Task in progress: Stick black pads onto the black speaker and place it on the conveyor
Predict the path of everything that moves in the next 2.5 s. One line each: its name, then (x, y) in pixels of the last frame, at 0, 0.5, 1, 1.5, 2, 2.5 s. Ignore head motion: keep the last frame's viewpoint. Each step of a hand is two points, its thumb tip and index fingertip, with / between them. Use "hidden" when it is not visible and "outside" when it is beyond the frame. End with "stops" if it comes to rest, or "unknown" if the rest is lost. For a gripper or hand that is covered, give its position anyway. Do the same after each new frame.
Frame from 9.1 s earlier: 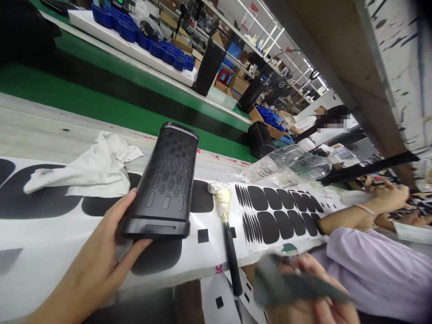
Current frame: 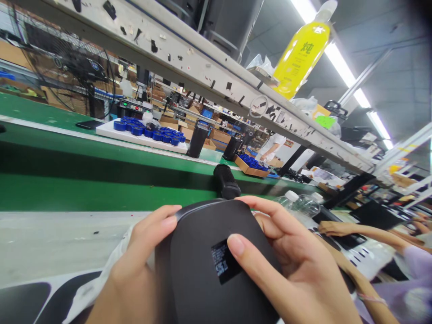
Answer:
left hand: (185, 290)/(166, 224) (186, 294)/(163, 226) (180, 287)/(165, 225) (181, 288)/(168, 225) (184, 297)/(166, 226) (165, 255)/(174, 230)
right hand: (230, 231)/(231, 206) (231, 229)/(230, 205) (230, 229)/(234, 203) (229, 227)/(239, 197) (231, 231)/(234, 204) (228, 230)/(230, 203)

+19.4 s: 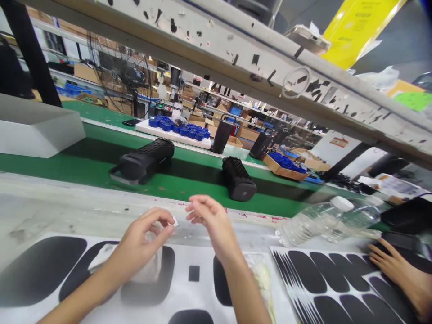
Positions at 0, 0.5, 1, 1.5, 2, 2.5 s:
left hand: (173, 224)/(173, 225) (178, 235)/(184, 236) (178, 233)/(181, 234) (170, 231)/(177, 229) (170, 233)/(165, 243) (169, 226)/(170, 228)
right hand: (194, 198)/(191, 200) (191, 221)/(184, 224) (184, 231)/(185, 222) (181, 231)/(177, 229) (179, 239)/(169, 235) (184, 230)/(177, 226)

